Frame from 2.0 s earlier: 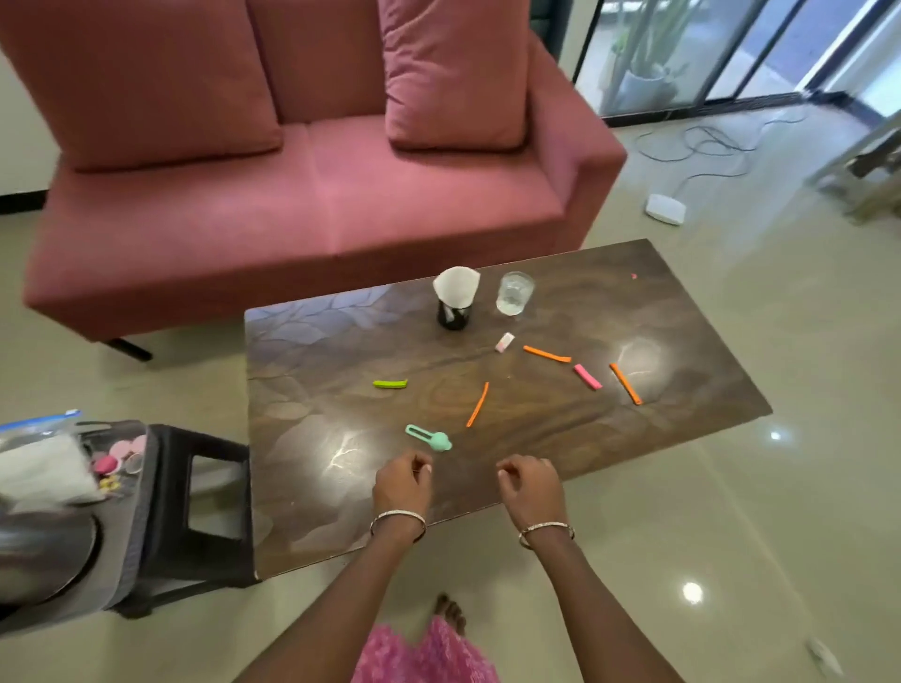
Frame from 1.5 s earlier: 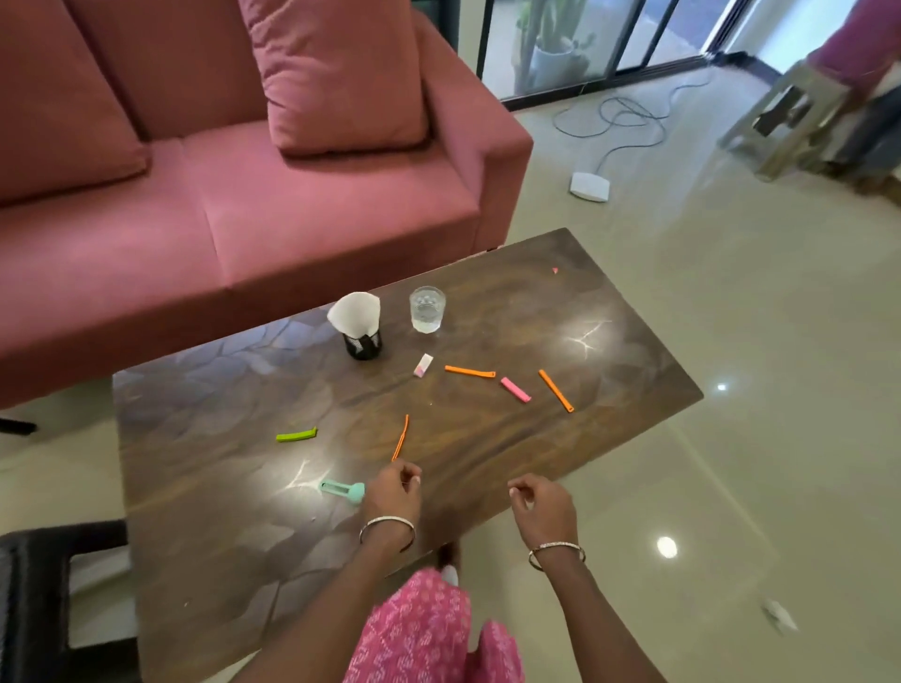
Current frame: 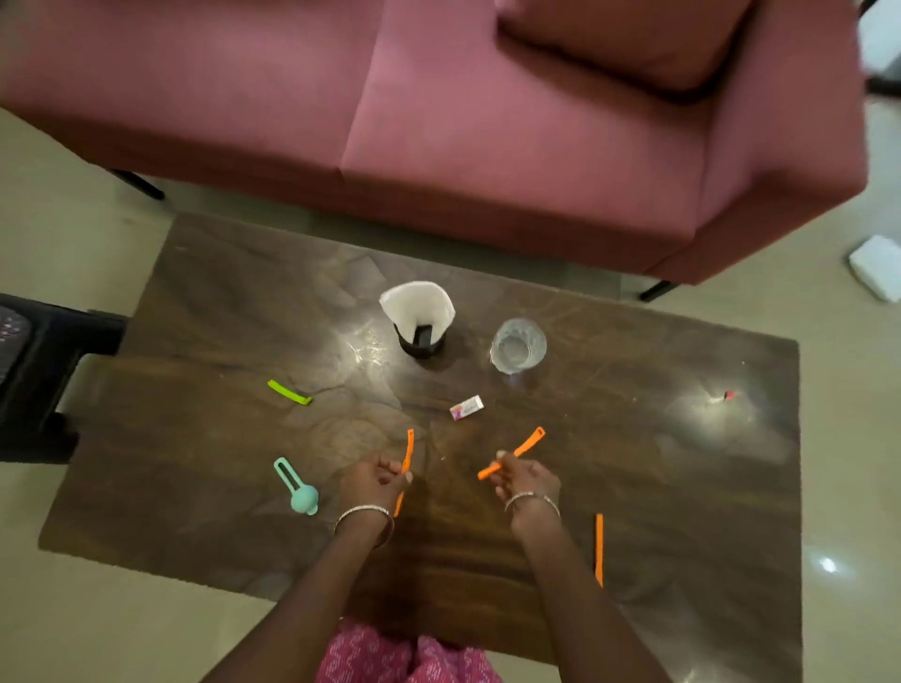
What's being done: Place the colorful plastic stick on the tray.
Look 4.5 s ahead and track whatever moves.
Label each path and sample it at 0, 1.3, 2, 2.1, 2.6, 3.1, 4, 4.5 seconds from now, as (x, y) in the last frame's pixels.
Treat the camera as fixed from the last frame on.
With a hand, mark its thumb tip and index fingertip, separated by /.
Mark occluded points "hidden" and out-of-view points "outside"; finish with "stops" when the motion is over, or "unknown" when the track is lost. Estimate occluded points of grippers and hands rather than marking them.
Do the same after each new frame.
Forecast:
orange plastic clip stick: (405, 469) outside outside outside outside outside outside outside
orange plastic clip stick: (512, 453) outside outside outside outside outside (1, 398) (1, 398)
left hand: (410, 478)/(401, 475) outside outside outside outside outside outside outside
right hand: (497, 453)/(504, 463) outside outside outside outside outside outside outside

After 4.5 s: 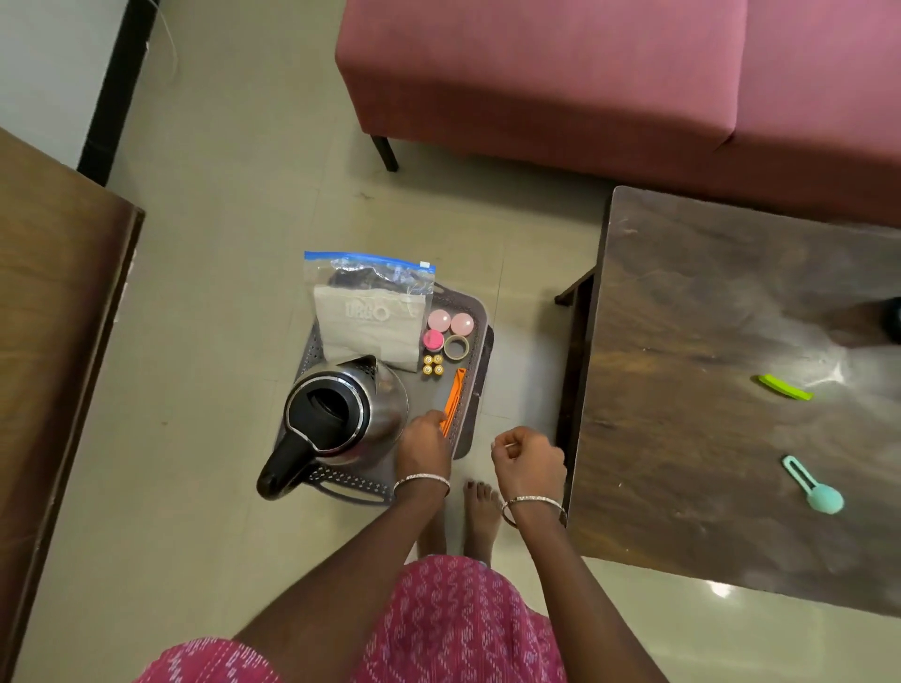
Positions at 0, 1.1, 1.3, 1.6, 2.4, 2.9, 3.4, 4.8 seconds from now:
left hand: (434, 428)/(443, 414) outside outside outside outside outside outside outside
right hand: (498, 443)/(494, 446) outside outside outside outside outside outside outside

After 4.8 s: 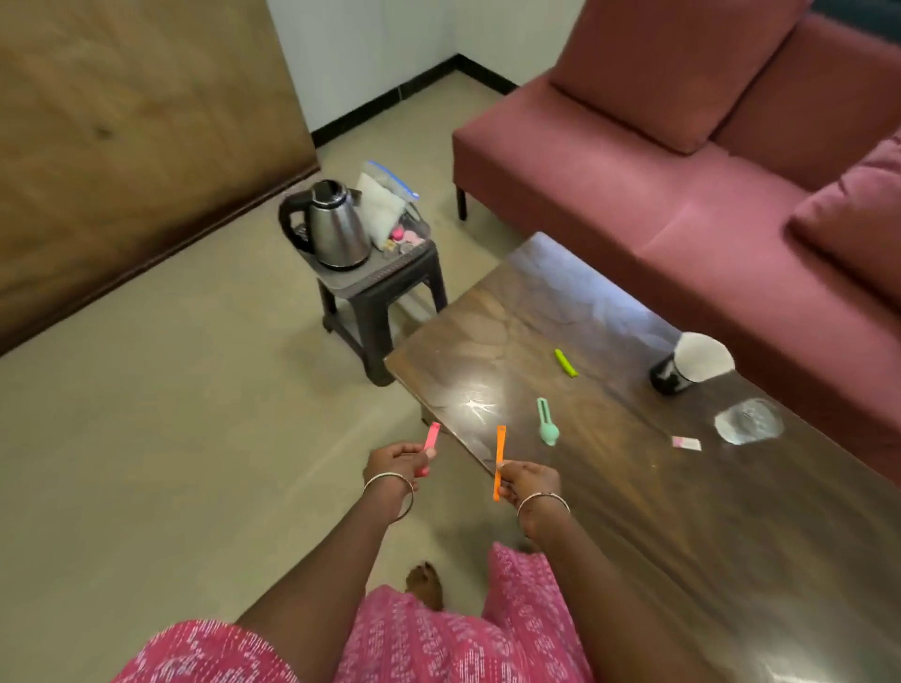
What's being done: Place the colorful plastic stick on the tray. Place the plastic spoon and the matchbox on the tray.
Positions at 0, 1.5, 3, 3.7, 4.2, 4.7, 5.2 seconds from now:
orange plastic clip stick: (498, 462) (378, 246) (389, 269) stops
pink plastic clip stick: (428, 448) (355, 247) (377, 266) stops
left hand: (435, 454)/(428, 453) (343, 241)/(347, 243) (363, 265)/(366, 269) (357, 257)/(364, 261) (377, 262)/(379, 267) (439, 340)/(441, 344) (511, 365)/(516, 367)
right hand: (500, 477)/(497, 472) (372, 245)/(375, 243) (385, 259)/(387, 265) (388, 265)/(385, 265) (396, 291)/(391, 286) (481, 389)/(479, 388) (547, 445)/(545, 440)

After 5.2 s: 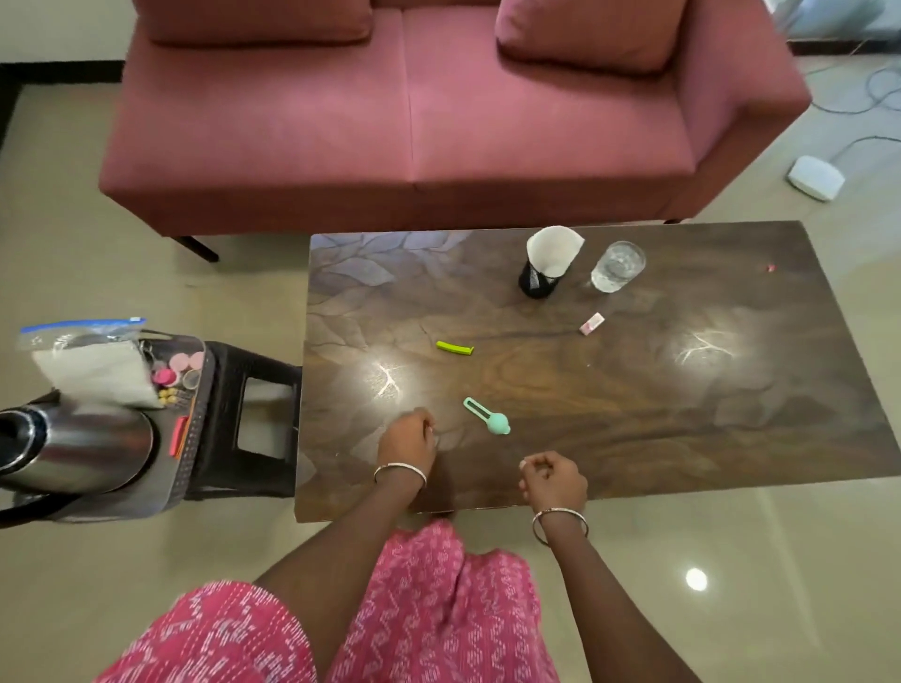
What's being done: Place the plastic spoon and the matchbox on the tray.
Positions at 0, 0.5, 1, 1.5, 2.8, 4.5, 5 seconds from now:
lime green plastic clip stick: (455, 348) (455, 348) (456, 348) (426, 383) (156, 517) (164, 436) (164, 436)
mint green plastic spoon: (489, 417) (489, 417) (487, 414) (490, 419) (233, 479) (185, 439) (157, 456)
left hand: (426, 430)/(431, 425) (448, 356)/(449, 348) (446, 343)/(446, 339) (426, 390)/(423, 381) (142, 539)/(138, 536) (149, 452)/(140, 437) (132, 481)/(131, 473)
right hand: (523, 469)/(520, 471) (521, 405)/(520, 408) (490, 417)/(498, 405) (488, 434)/(499, 417) (219, 516)/(235, 490) (164, 455)/(184, 438) (130, 468)/(161, 459)

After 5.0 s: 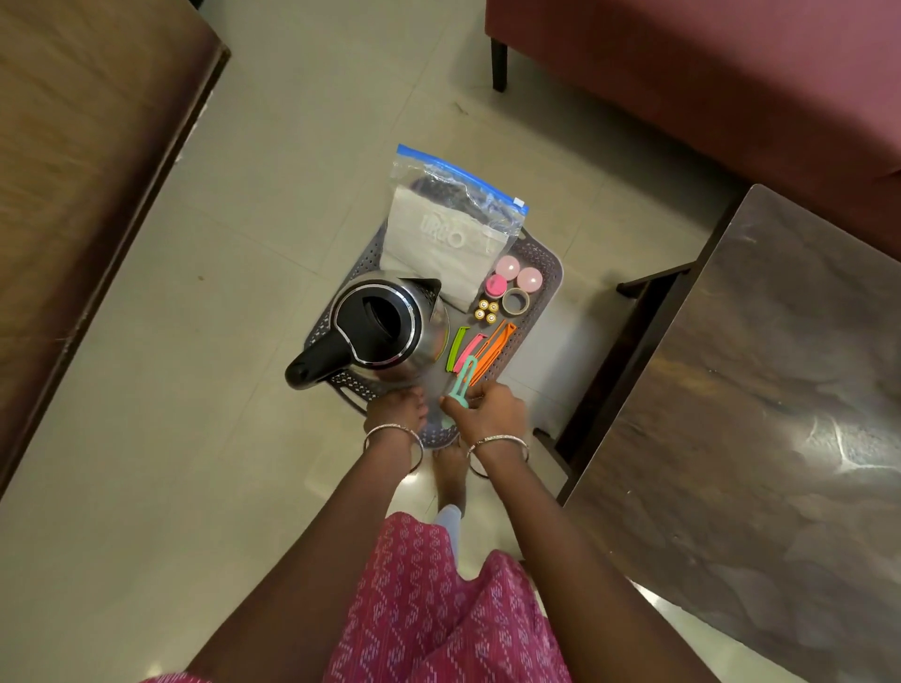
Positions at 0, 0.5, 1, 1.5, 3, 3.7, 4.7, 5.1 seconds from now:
mint green plastic spoon: (460, 386) (435, 397) (456, 384) (456, 382) (445, 405) stops
left hand: (418, 390)/(419, 379) (391, 412)/(406, 406) (404, 410)/(421, 403) (414, 384)/(430, 371) (559, 476)/(568, 465) outside outside outside
right hand: (443, 395)/(467, 396) (417, 407)/(444, 397) (433, 388)/(457, 393) (474, 375)/(476, 380) (630, 486)/(627, 485) outside outside outside

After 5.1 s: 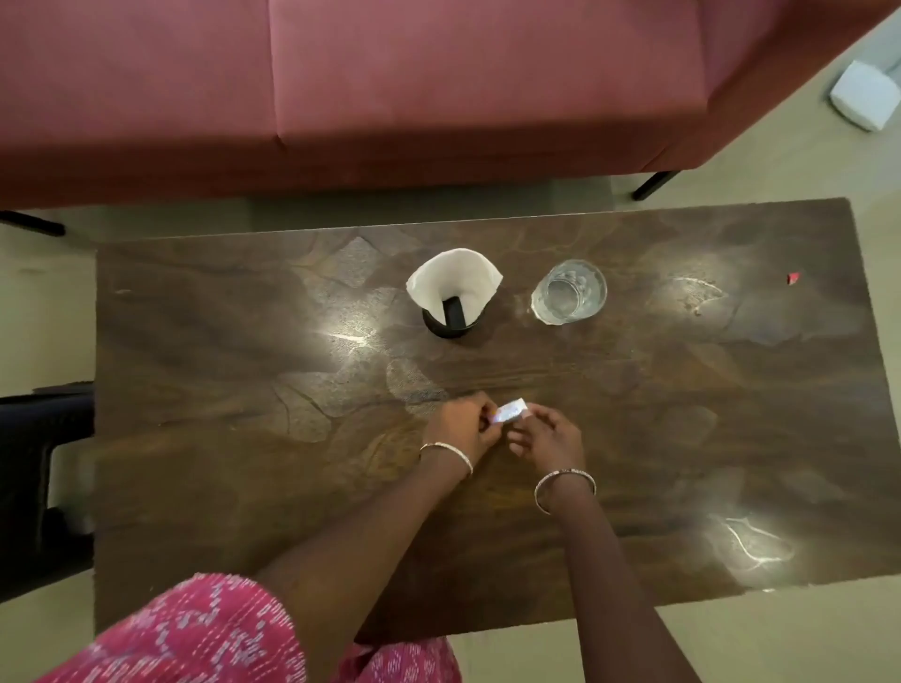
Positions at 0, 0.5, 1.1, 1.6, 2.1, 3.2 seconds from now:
small white and pink matchbox: (508, 411) (406, 555) outside outside outside outside
left hand: (496, 424)/(492, 418) (398, 582)/(389, 566) outside outside outside outside
right hand: (521, 414)/(521, 410) (415, 554)/(416, 540) outside outside outside outside

